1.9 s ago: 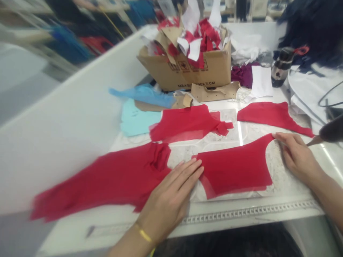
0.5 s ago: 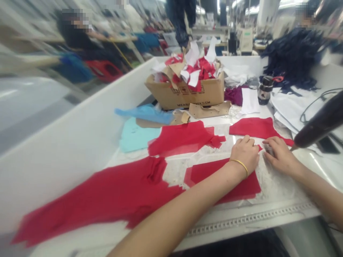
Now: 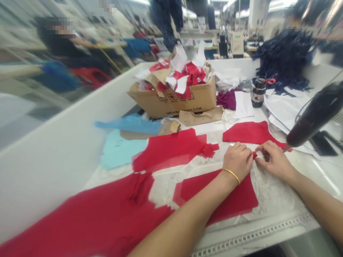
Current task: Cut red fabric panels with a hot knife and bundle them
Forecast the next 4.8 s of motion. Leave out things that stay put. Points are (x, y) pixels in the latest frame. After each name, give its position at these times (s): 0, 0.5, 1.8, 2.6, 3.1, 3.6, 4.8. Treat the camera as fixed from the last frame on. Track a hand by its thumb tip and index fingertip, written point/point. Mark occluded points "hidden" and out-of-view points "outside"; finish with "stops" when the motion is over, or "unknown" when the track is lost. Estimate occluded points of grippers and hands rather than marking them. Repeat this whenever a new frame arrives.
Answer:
red fabric panel: (225, 191) (226, 192) (226, 182) stops
black electric hot knife: (316, 116) (316, 116) (316, 116) (316, 116) (316, 116) (316, 116) (308, 123)
left hand: (249, 154)/(250, 158) (243, 151)/(246, 155) (239, 202)/(238, 202) (244, 203)/(246, 206) (246, 202)/(247, 205) (247, 221)/(245, 200) (246, 229)/(247, 203)
right hand: (256, 157)/(255, 152) (256, 154)/(260, 159) (259, 160)/(257, 159) (259, 157)/(258, 157) (259, 155)/(258, 159) (261, 152)/(260, 156) (287, 150)/(317, 141)

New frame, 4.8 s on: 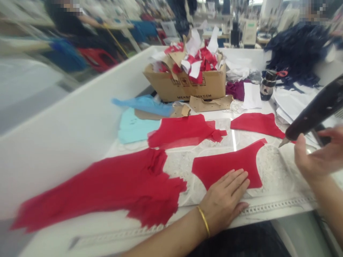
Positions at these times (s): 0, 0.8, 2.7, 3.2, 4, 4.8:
black electric hot knife: (317, 111) (315, 152) hidden (263, 170) (283, 170) (273, 159)
left hand: (249, 202)/(251, 182) (255, 209)/(254, 182) (194, 194)/(211, 184) (191, 194)/(210, 185) (189, 195)/(210, 182) (196, 205)/(212, 191)
right hand: (293, 136)/(325, 124) (275, 154)/(283, 146) unknown

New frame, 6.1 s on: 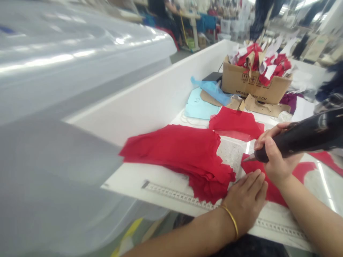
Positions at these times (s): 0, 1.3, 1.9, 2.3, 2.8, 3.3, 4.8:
black electric hot knife: (303, 137) (313, 176) (320, 132) (320, 135) (339, 140) outside outside
left hand: (268, 196)/(267, 183) (260, 223)/(262, 211) (257, 198)/(264, 188) (258, 194)/(261, 184) (261, 195)/(263, 186) (283, 203)/(285, 196) (296, 190)/(304, 179)
right hand: (262, 136)/(277, 127) (283, 168)/(297, 163) (284, 131)/(294, 124) (285, 132)/(297, 128) (302, 137)/(315, 133) (318, 139)/(329, 136) outside

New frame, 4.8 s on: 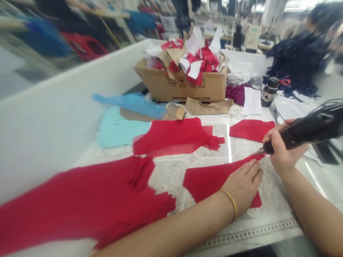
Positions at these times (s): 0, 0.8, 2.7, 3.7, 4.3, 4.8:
red fabric panel: (220, 180) (220, 180) (220, 180) (211, 209) (196, 217) (21, 219)
black electric hot knife: (305, 129) (306, 129) (317, 117) (333, 145) hidden hidden
left hand: (255, 185)/(261, 170) (257, 190)/(265, 173) (259, 183)/(262, 168) (188, 205)/(186, 204) outside/(157, 230) outside
right hand: (272, 129)/(283, 122) (270, 130)/(282, 123) (282, 123)/(293, 113) (289, 156)/outside (222, 157)/(222, 161) (125, 159)/(146, 142)

